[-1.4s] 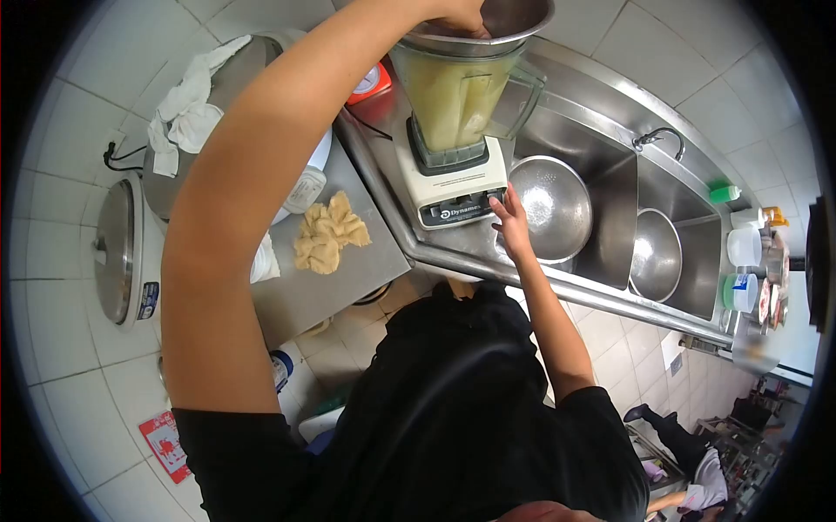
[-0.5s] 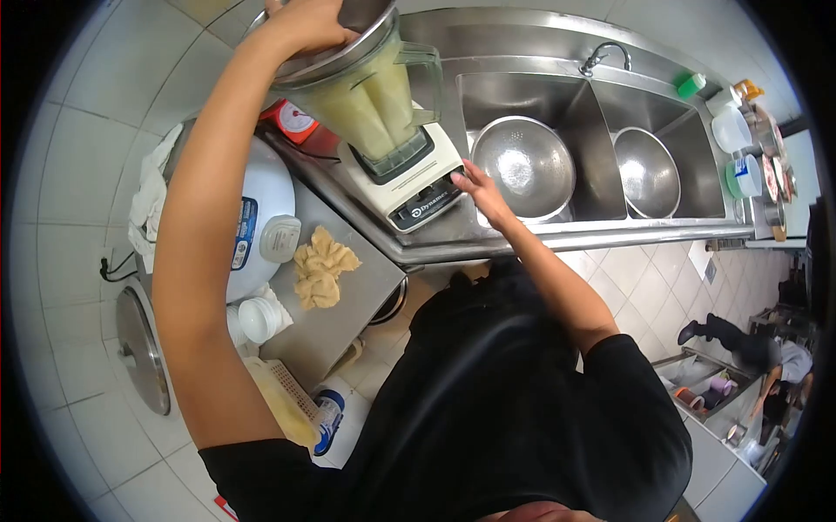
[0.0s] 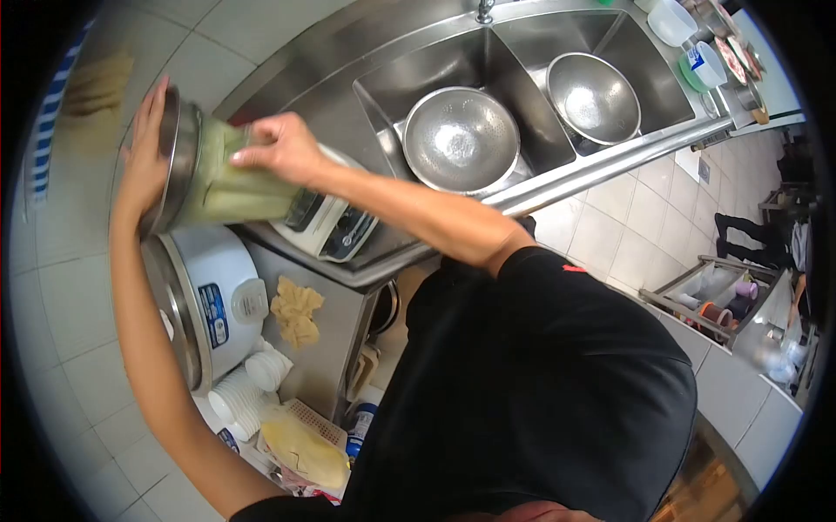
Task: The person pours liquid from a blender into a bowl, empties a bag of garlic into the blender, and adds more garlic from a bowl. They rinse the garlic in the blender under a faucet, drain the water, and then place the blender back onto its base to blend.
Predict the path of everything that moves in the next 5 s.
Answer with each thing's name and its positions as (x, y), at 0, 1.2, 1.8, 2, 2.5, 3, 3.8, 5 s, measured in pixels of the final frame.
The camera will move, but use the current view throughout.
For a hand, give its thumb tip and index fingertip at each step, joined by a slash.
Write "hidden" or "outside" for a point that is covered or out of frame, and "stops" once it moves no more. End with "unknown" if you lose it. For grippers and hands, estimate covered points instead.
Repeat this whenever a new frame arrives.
small steel bowl: (174, 162) (348, 122) (264, 219) (253, 230) (254, 237) (246, 247) (372, 326) (416, 494)
clear blender jar: (242, 183) (485, 137) (486, 147) (488, 148) (487, 150) (481, 127) (232, 161) (234, 182)
left hand: (175, 136)/(164, 72) (347, 159)/(328, 159) (266, 245)/(254, 250) (256, 255)/(245, 258) (247, 264)/(241, 269) (244, 276)/(245, 273) (412, 364)/(406, 362) (453, 484)/(448, 491)
right hand: (233, 157)/(267, 154) (488, 122)/(505, 130) (474, 119)/(489, 131) (465, 118)/(480, 126) (448, 126)/(463, 130) (439, 87)/(460, 93) (235, 106)/(261, 127) (399, 457)/(382, 449)

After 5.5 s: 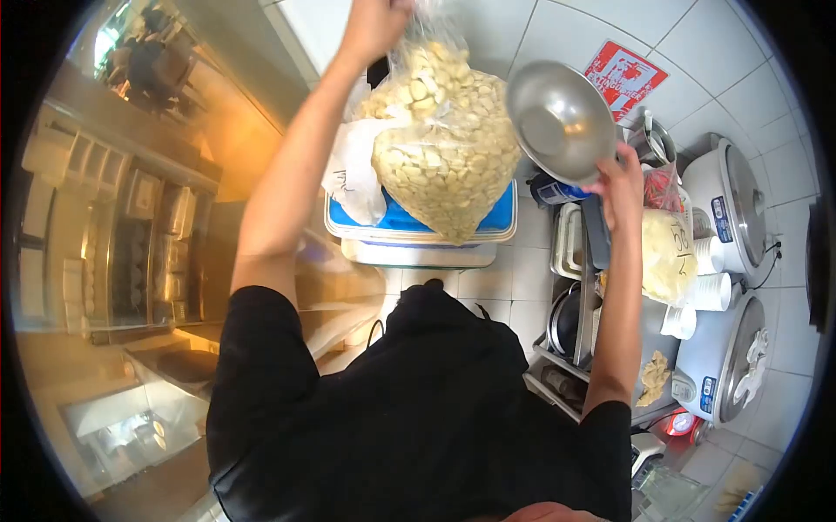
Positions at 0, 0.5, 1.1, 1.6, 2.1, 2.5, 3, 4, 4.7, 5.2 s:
small steel bowl: (562, 121) (450, 71) stops
small clear bag of garlic: (428, 68) (589, 124) outside (684, 516) (677, 495) (689, 502) (692, 510) (700, 518) outside outside
left hand: (402, 7)/(402, 8) (677, 39)/(683, 43) (715, 506)/(716, 510) (695, 507)/(697, 507) (710, 506)/(709, 509) (719, 497)/(721, 500) (700, 505)/(704, 503) (711, 518)/(713, 517) unknown
right hand: (601, 154)/(606, 140) (624, 155)/(611, 132) outside (701, 518)/(701, 514) (681, 491)/(683, 486) (691, 506)/(693, 507) outside outside outside outside

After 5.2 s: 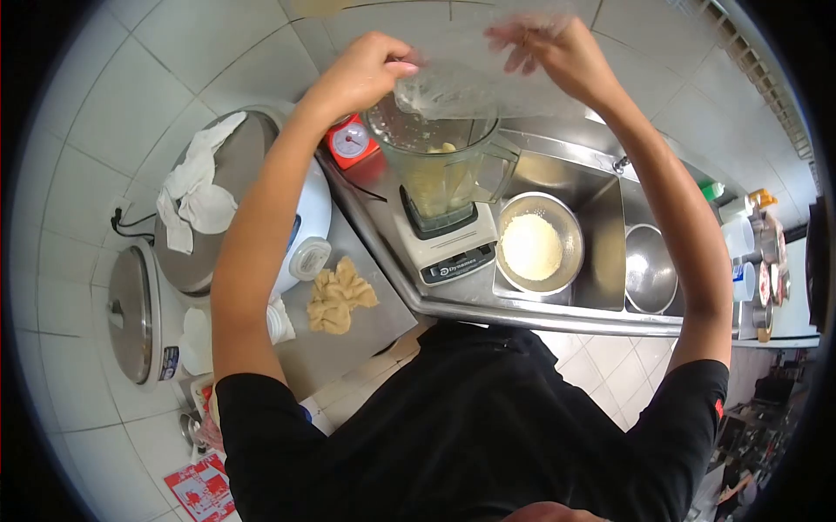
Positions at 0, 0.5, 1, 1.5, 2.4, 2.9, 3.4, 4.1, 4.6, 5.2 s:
small steel bowl: outside outside outside outside outside (292, 376) (318, 345) stops
small clear bag of garlic: (470, 76) (561, 63) (757, 236) hidden hidden hidden hidden hidden hidden hidden
left hand: (410, 71)/(408, 61) (553, 21)/(558, 8) (632, 249)/(634, 234) unknown
right hand: (517, 34)/(496, 33) (558, 70)/(561, 47) (761, 234)/(760, 235) unknown

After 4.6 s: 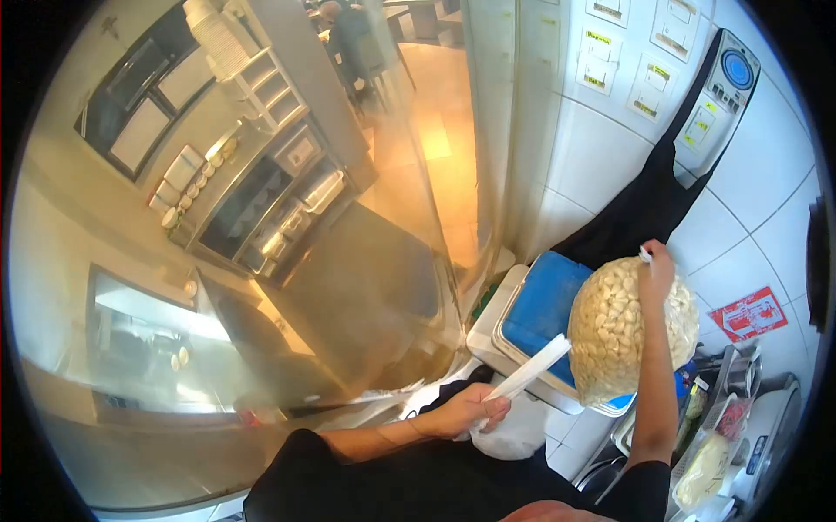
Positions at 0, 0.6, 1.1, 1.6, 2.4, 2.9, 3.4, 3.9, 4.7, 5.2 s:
white plastic bag with writing: (509, 420) outside hidden hidden hidden hidden hidden hidden hidden hidden
large clear bag of garlic: (630, 329) (641, 296) (641, 296) (641, 296) hidden hidden hidden hidden hidden hidden
right hand: (649, 249)/(646, 248) outside unknown

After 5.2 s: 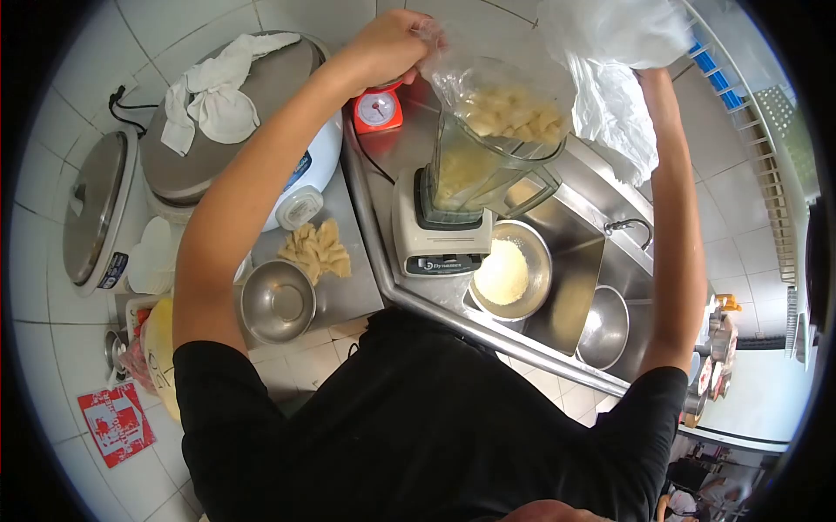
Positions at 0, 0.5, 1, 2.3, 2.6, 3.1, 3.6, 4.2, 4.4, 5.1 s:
white plastic bag with writing: (611, 72) (619, 76) (666, 143) (551, 90) (589, 119) (599, 99) (600, 109) (539, 111) (574, 86) (690, 255)
small clear bag of garlic: (503, 102) (501, 91) (529, 110) hidden (525, 118) (511, 113) (503, 88) (522, 101) (529, 105) hidden
left hand: (431, 54)/(435, 46) (511, 17)/(517, 10) (554, 60)/(550, 66) (501, 64)/(508, 53) (503, 82)/(515, 73) (511, 88)/(506, 74) (508, 30)/(516, 38) (541, 36)/(556, 13) (521, 71)/(527, 42) (674, 337)/(715, 292)
right hand: (617, 46)/(611, 41) (633, 37)/(627, 28) (642, 118)/(632, 102) (602, 55)/(586, 38) (602, 72)/(584, 44) (605, 81)/(605, 62) (624, 72)/(625, 58) (598, 56)/(588, 47) (599, 62)/(586, 61) (698, 268)/(705, 264)

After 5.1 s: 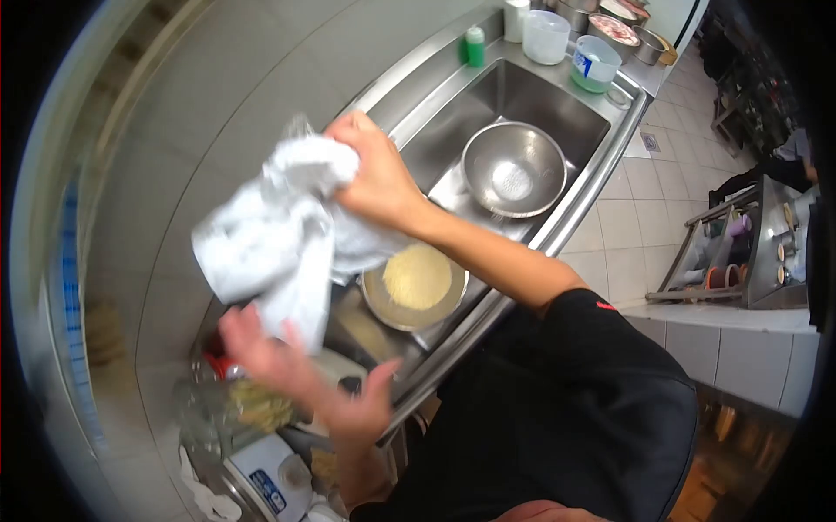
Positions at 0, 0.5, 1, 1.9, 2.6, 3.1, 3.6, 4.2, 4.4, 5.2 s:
white plastic bag with writing: (281, 235) outside (544, 34) hidden hidden hidden hidden hidden hidden hidden
left hand: (373, 358)/(255, 329) (526, 4)/outside (540, 31)/(536, 26) (492, 456)/(485, 457) outside outside unknown
right hand: (319, 181)/(317, 156) (641, 97)/(644, 86) (653, 114)/(650, 107) (340, 395)/(319, 384) (345, 478)/(342, 471) outside unknown

